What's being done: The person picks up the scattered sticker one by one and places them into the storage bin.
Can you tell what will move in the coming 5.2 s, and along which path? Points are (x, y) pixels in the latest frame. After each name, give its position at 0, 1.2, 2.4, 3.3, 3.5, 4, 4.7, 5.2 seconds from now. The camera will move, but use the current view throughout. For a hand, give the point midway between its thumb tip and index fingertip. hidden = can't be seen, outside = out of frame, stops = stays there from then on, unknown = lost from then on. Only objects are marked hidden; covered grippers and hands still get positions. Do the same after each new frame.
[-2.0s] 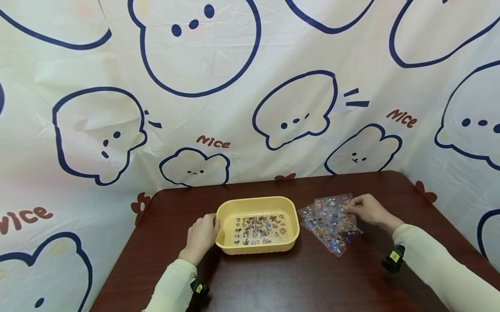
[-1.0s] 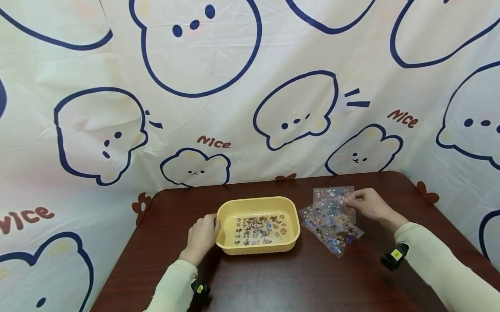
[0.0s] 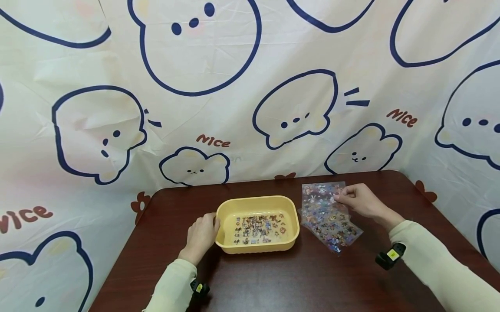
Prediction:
clear sticker sheet: (324, 203) (304, 209) (283, 214) (270, 221) (269, 221) (267, 225) (265, 227) (262, 228)
right hand: (333, 201) (312, 208) (291, 210) (278, 214) (277, 215) (271, 218) stops

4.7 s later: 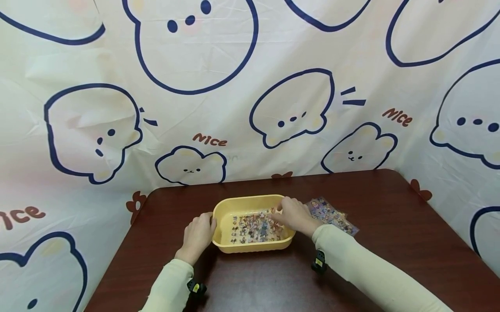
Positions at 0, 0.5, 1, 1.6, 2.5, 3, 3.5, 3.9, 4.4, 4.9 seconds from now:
right hand: (268, 217) (268, 217) (269, 213) (272, 212) (283, 208) (296, 206) (307, 206) (318, 211) (326, 216) (328, 222)

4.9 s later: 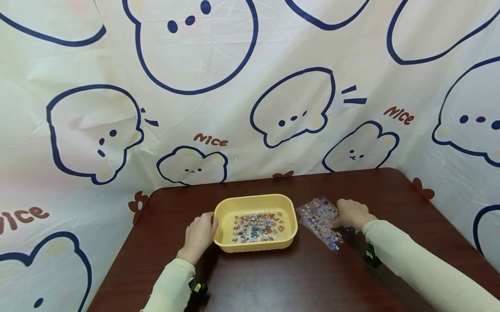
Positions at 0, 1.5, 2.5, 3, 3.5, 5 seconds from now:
clear sticker sheet: (325, 221) (326, 220) (329, 219) (329, 214) (329, 208) (307, 208)
right hand: (329, 221) (331, 214) (339, 210) (339, 204) (337, 200) (315, 200)

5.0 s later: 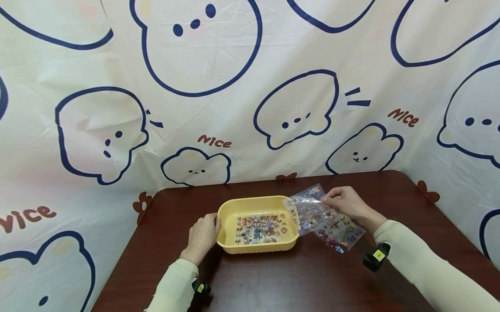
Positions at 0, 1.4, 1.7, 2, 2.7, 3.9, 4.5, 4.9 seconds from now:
clear sticker sheet: (310, 210) (278, 215) (272, 216) (267, 218) (262, 226) (254, 229) stops
right hand: (319, 202) (286, 209) (280, 210) (273, 212) (264, 219) (257, 225) (260, 222) (264, 218)

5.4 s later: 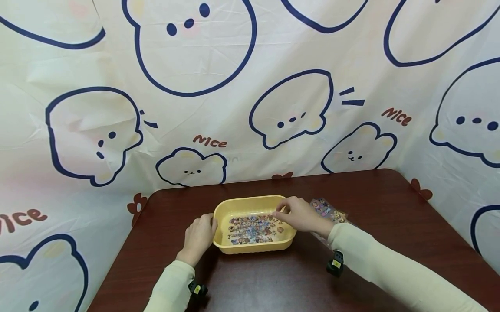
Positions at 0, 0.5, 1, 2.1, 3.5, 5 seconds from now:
right hand: (269, 214) (282, 209) (294, 206) (317, 202) (328, 215) (331, 212)

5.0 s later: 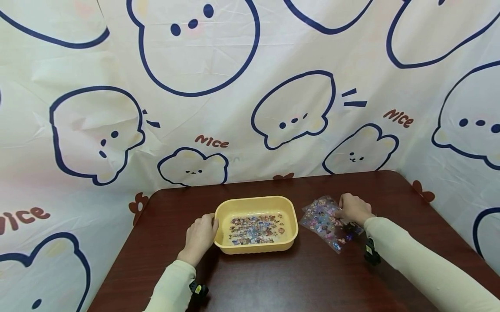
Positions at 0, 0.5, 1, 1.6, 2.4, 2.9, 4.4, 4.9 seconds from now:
clear sticker sheet: (326, 218) (326, 216) (325, 216) (325, 213) (325, 204) (317, 200) (295, 204) (290, 207)
right hand: (333, 213) (333, 211) (334, 213) (334, 211) (334, 202) (328, 198) (306, 203) (300, 205)

